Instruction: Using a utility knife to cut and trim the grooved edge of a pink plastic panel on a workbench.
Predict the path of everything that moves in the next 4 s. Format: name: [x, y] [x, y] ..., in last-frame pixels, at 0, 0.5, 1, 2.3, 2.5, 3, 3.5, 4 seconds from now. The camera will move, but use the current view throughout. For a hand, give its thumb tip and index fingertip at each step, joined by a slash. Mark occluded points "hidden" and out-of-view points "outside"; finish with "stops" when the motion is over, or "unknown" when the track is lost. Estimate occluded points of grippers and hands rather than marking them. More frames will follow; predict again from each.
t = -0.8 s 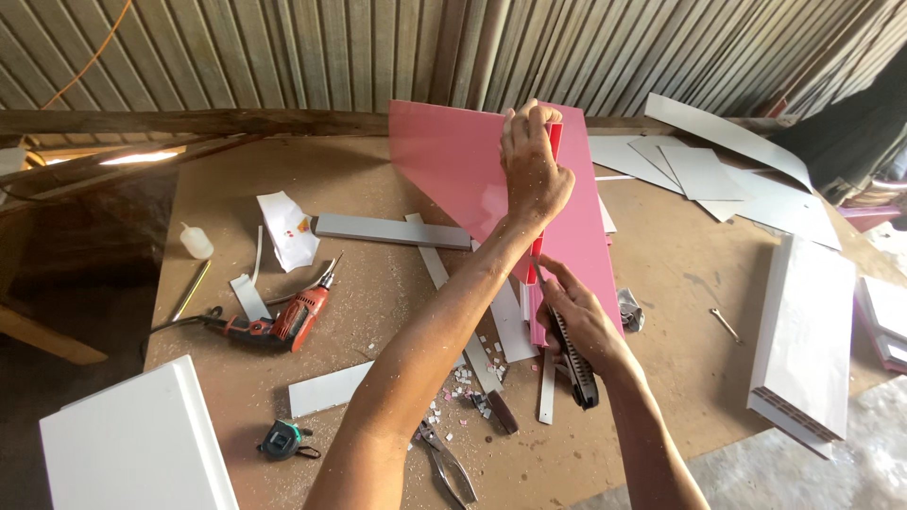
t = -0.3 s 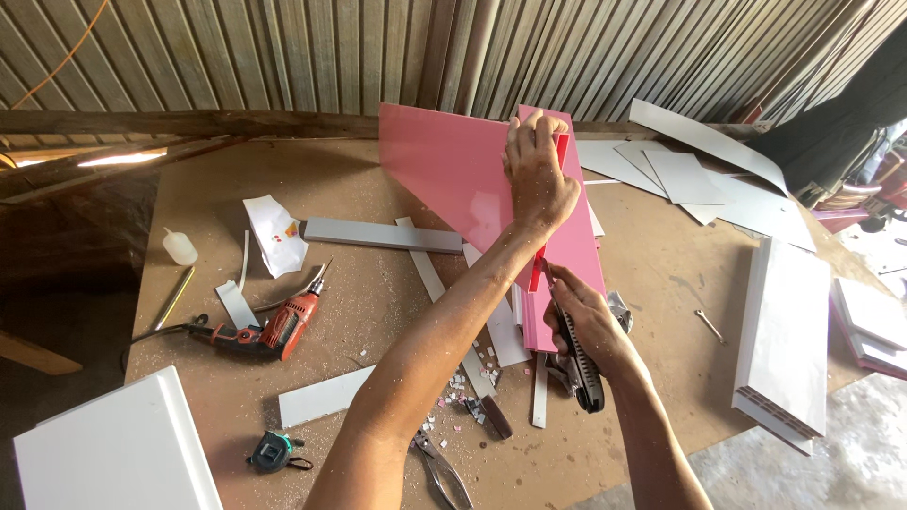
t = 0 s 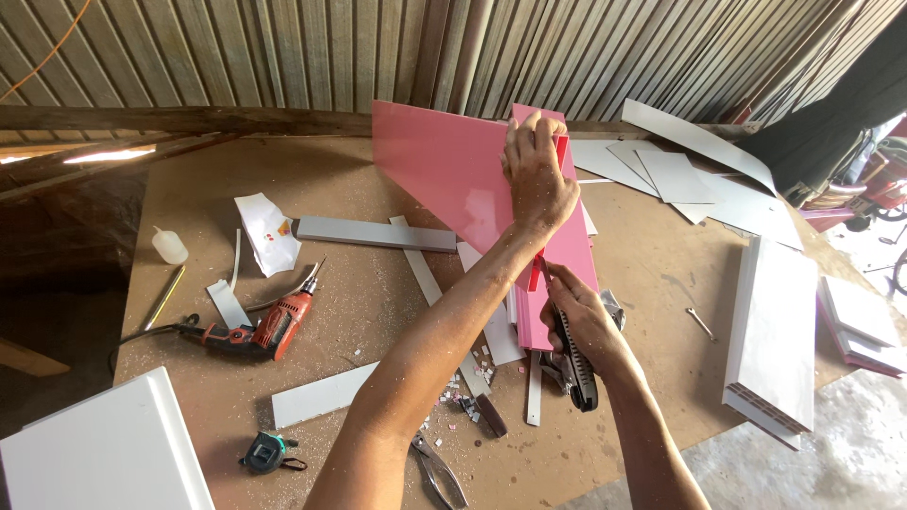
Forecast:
pink plastic panel with red hollow edge: [471, 180] [471, 181] [476, 180] [475, 177] [468, 174] [466, 182] [476, 183] [474, 209]
black utility knife: [571, 353] [569, 353] [568, 354] [547, 338] [548, 341] [517, 342] [512, 345] [532, 364]
left hand: [550, 174]/[566, 133] [553, 178]/[566, 137] [560, 181]/[574, 140] [548, 167]/[559, 123] [535, 157]/[552, 118] [487, 162]/[504, 119] [481, 164]/[496, 115] [475, 200]/[477, 139]
right hand: [553, 284]/[538, 271] [555, 285]/[537, 276] [559, 284]/[541, 279] [551, 279]/[538, 270] [546, 281]/[532, 273] [508, 277]/[490, 261] [497, 275]/[486, 261] [520, 336]/[526, 293]

